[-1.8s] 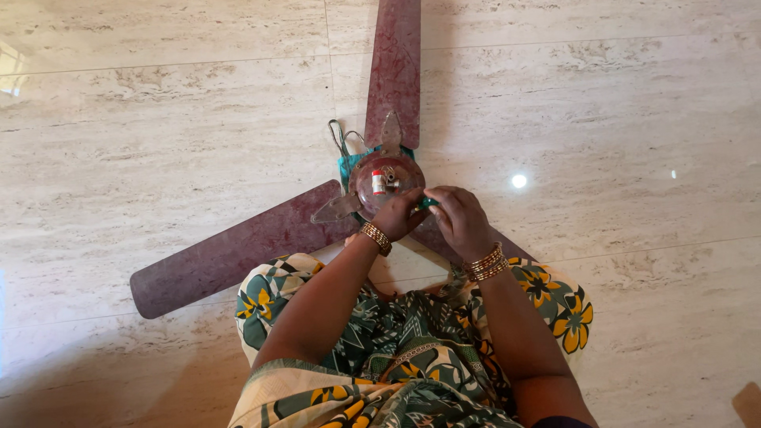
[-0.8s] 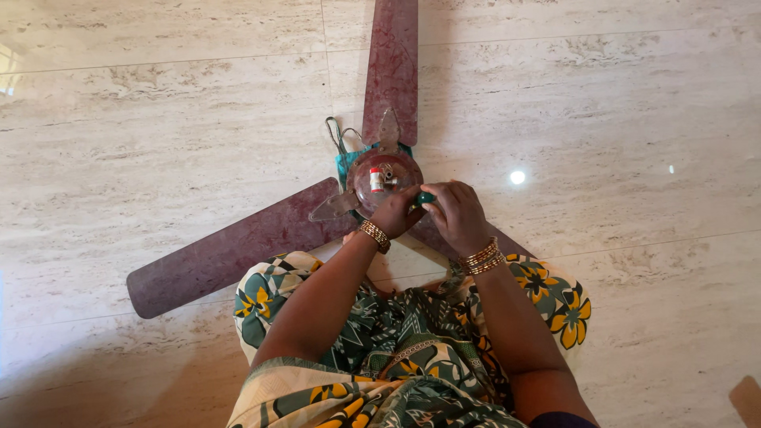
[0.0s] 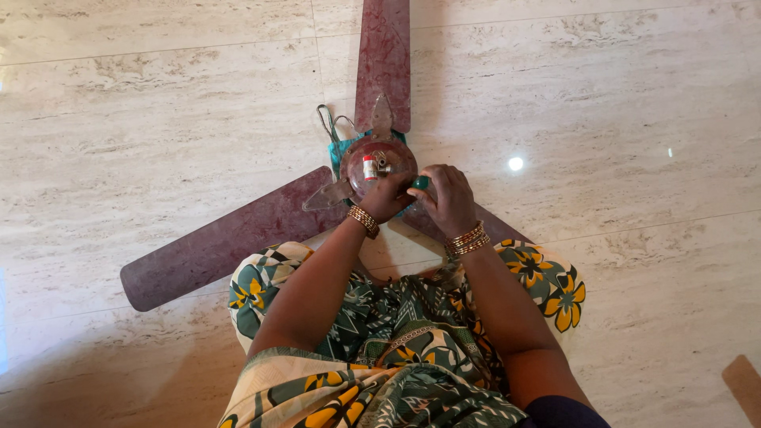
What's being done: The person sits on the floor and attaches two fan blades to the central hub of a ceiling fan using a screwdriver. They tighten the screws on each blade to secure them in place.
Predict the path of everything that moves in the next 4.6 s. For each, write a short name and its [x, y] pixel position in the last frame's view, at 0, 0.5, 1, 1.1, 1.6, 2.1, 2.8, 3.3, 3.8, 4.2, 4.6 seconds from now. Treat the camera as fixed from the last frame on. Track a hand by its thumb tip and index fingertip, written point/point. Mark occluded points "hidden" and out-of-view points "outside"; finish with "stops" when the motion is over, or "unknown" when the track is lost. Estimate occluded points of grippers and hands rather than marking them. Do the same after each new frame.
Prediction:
left hand: [415, 199]/[418, 182] [414, 201]/[417, 183] [417, 200]/[419, 183] [415, 202]/[417, 185] [418, 198]/[417, 179] [417, 195]/[415, 179] [419, 190]/[419, 172] [416, 182]/[417, 167] [415, 183]/[416, 169] [415, 181]/[416, 166] [424, 187]/[423, 168]
right hand: [408, 191]/[422, 170] [405, 192]/[425, 177] [420, 192]/[419, 173] [415, 191]/[424, 172] [425, 194]/[410, 174] [420, 185]/[412, 165] [432, 178]/[431, 158] [441, 184]/[435, 172] [441, 186]/[432, 176] [436, 177]/[428, 158] [421, 179]/[430, 154]

